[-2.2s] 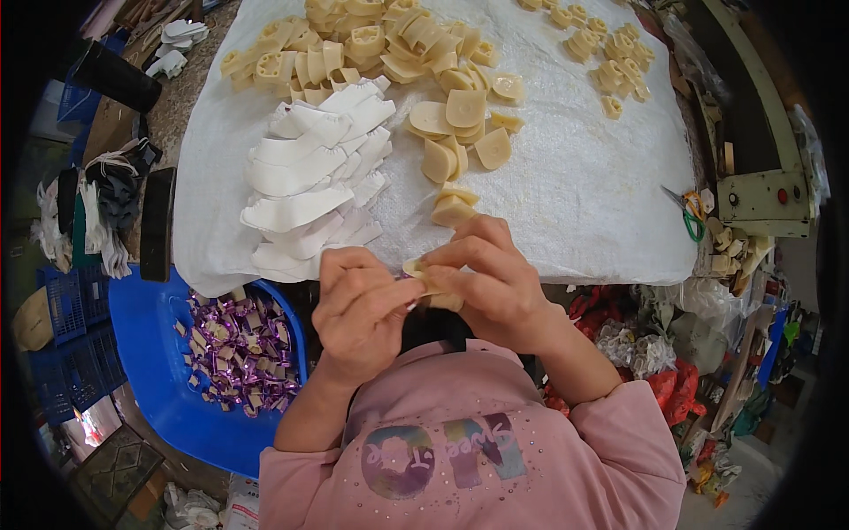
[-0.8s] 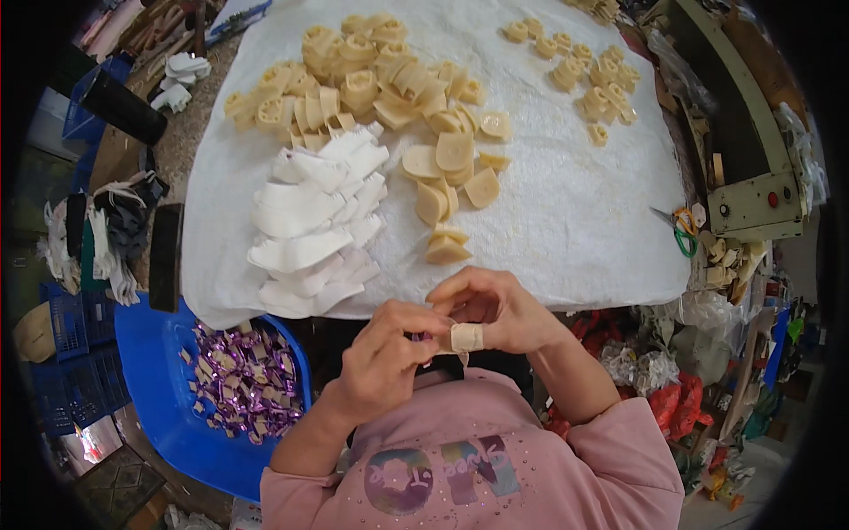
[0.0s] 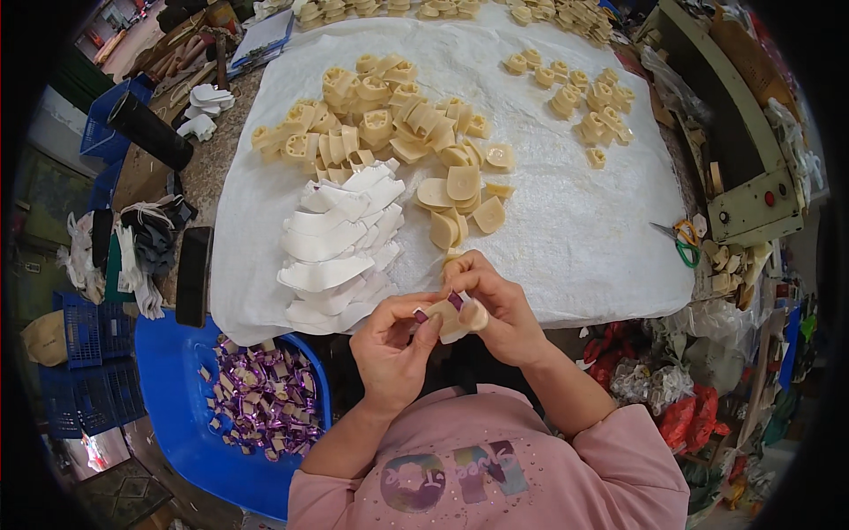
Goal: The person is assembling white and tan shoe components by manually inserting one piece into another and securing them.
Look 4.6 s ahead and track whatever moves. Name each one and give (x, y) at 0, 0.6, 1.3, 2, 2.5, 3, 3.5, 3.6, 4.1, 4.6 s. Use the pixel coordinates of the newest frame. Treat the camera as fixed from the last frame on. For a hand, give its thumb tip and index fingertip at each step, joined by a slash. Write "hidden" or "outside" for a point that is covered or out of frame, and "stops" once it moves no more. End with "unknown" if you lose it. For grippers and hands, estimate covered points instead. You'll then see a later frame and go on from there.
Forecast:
tan heel block with purple foil cover: (446, 317) (441, 321) (438, 336) (418, 320) (432, 312) (433, 328) (440, 324) (440, 320) (389, 308) (234, 377)
left hand: (437, 321)/(432, 310) (439, 347)/(439, 332) (414, 339)/(422, 278) (420, 325)/(407, 279) (456, 349)/(423, 282) (434, 337)/(431, 298) (455, 324)/(428, 306) (452, 319)/(424, 305) (385, 319)/(405, 299) (239, 381)/(217, 367)
right hand: (447, 312)/(447, 297) (451, 330)/(432, 283) (432, 317)/(418, 309) (436, 336)/(411, 300) (433, 323)/(435, 300) (438, 314)/(447, 308) (448, 297)/(431, 298) (454, 291)/(432, 296) (435, 306)/(418, 289) (376, 298)/(354, 271)

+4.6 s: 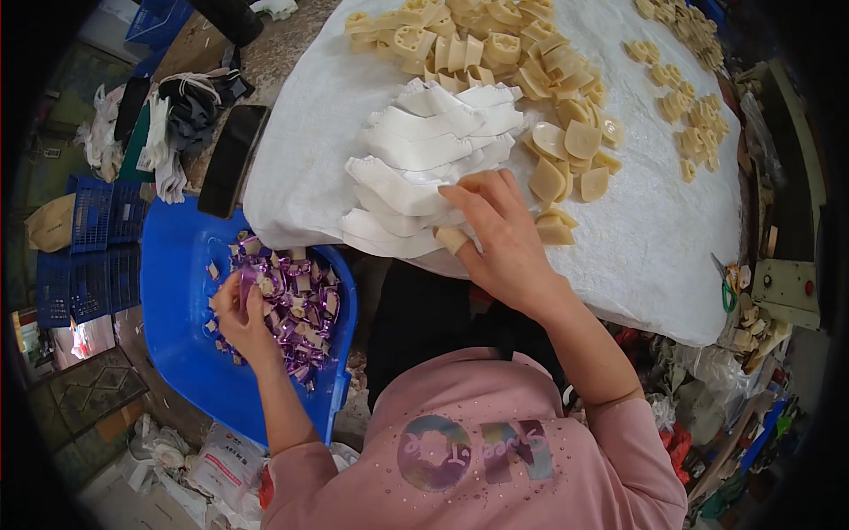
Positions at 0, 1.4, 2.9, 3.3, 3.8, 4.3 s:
white-backed purple cover strip: (399, 189) (464, 219) (519, 256) (593, 286) (543, 286) (526, 228)
white-backed purple cover strip: hidden hidden (457, 208) (424, 200) stops
left hand: (257, 290)/(234, 269) (469, 230)/(474, 220) (423, 190)/(431, 190) (360, 183)/(368, 156) (526, 296)/(542, 258) (517, 234)/(529, 222)
right hand: (457, 232)/(446, 194) (491, 253)/(491, 224) (522, 279)/(533, 273) (599, 280)/(605, 270) (546, 287)/(556, 264) (556, 241)/(579, 200)

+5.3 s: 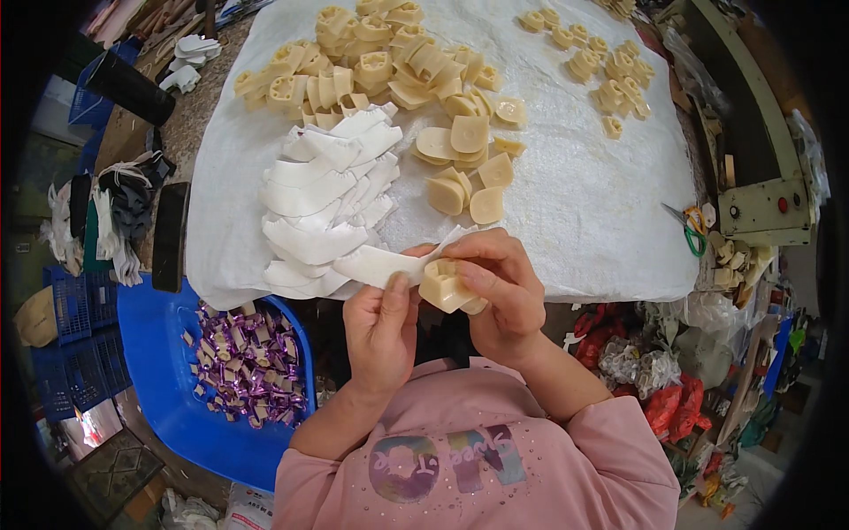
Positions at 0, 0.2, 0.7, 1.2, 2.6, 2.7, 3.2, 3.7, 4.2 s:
tan plastic heel block: (446, 285) (437, 299) (436, 289) (424, 279) (407, 269) (402, 272) (448, 298) (439, 285) (438, 297)
white-backed purple cover strip: (405, 266) (403, 274) (410, 279) (407, 280) (412, 249) (405, 250) (453, 281) (425, 290) (426, 296)
left hand: (390, 276)/(419, 247) (393, 288)/(420, 255) (396, 296)/(421, 269) (395, 286)/(399, 274) (399, 291)/(404, 284) (395, 291)/(400, 287) (434, 313)/(438, 308) (425, 297)/(429, 299) (433, 301)/(426, 309)
right hand: (452, 283)/(456, 271) (446, 289)/(447, 286) (444, 279)/(443, 272) (450, 295)/(444, 288) (442, 306)/(440, 280) (456, 299)/(463, 269) (491, 281)/(469, 274) (465, 282)/(448, 271) (446, 297)/(430, 247)

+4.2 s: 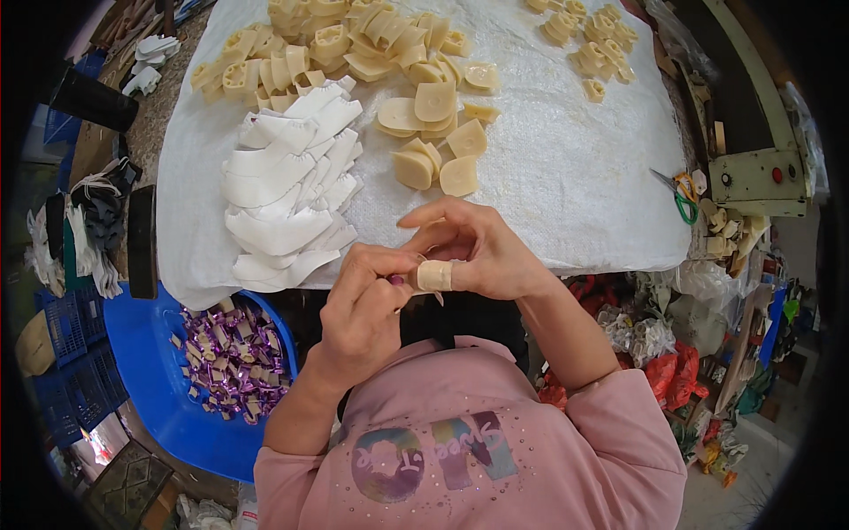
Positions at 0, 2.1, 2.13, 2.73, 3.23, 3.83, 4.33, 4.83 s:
tan plastic heel block: (414, 280) (429, 305) (429, 302) (402, 264) (413, 261) (415, 274) (416, 266) (384, 273)
white-backed purple cover strip: (399, 280) hidden hidden (388, 256) (409, 257) (414, 292) (423, 243) (389, 251)
left hand: (408, 285)/(400, 295) (411, 302)/(407, 224) (410, 299)/(406, 225) (354, 269)/(377, 205) (432, 296)/(389, 212) (430, 280)/(415, 237) (438, 264)/(400, 248) (400, 266)/(361, 249)
right hand: (421, 280)/(402, 226) (412, 282)/(400, 283) (409, 283)/(395, 279) (416, 269)/(389, 228) (416, 266)/(422, 241) (424, 238)/(424, 242) (438, 232)/(406, 240) (398, 251)/(387, 230)

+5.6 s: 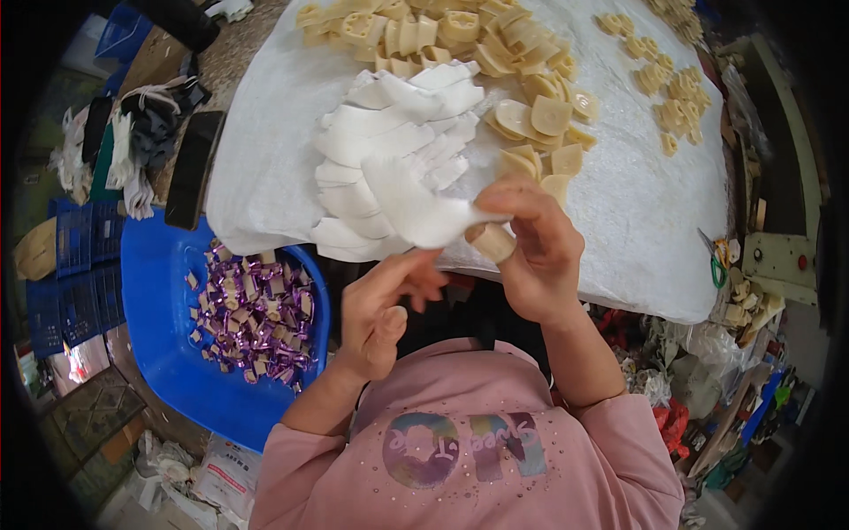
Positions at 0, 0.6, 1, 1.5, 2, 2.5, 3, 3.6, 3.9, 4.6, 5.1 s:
tan plastic heel block: (554, 188) (545, 205) (549, 214) (520, 272) (508, 269) (495, 251) (506, 252) (503, 282) (468, 238) (519, 273) (519, 297)
white-backed purple cover strip: (424, 216) (468, 221) (467, 222) (484, 237) (487, 247) (482, 249) (499, 244) (495, 280) (481, 217) (509, 272) (523, 277)
left hand: (399, 294)/(431, 251) (454, 213)/(475, 191) (448, 220)/(476, 204) (469, 253)/(497, 220) (468, 264)/(482, 238) (465, 256)/(472, 241) (483, 265)/(487, 243) (510, 277)/(494, 273) (460, 257)/(466, 255) (504, 288)/(507, 282) (496, 292)/(498, 297)
right hand: (472, 237)/(480, 208) (553, 225)/(560, 210) (557, 239)/(556, 208) (520, 267)/(547, 259) (514, 260)/(540, 255) (518, 275)/(516, 253) (516, 267)/(516, 252) (508, 288)/(504, 271) (515, 277)/(526, 259) (545, 275)/(521, 266) (525, 284)/(511, 251)

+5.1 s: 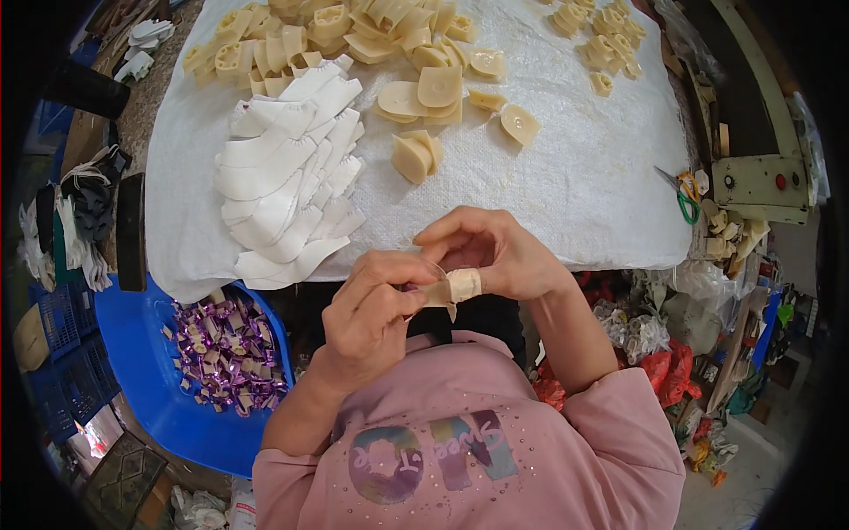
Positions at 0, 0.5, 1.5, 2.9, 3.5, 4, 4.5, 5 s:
tan plastic heel block: (438, 291) (411, 263) (426, 254) (396, 264) (411, 257) (411, 277) (416, 274) (407, 261)
white-backed purple cover strip: (430, 272) (416, 251) (406, 255) (390, 259) (407, 253) (407, 296) (409, 251) (405, 235)
left hand: (414, 291)/(410, 298) (410, 273)/(398, 269) (429, 304)/(412, 272) (391, 266)/(379, 214) (428, 301)/(382, 208) (416, 284)/(412, 238) (442, 271)/(407, 247) (429, 251)/(388, 243)
right hand: (440, 277)/(420, 244) (438, 252)/(421, 205) (430, 270)/(419, 204) (414, 283)/(384, 243) (409, 269)/(411, 240) (420, 251)/(427, 252) (428, 246)/(409, 245) (422, 242)/(400, 229)

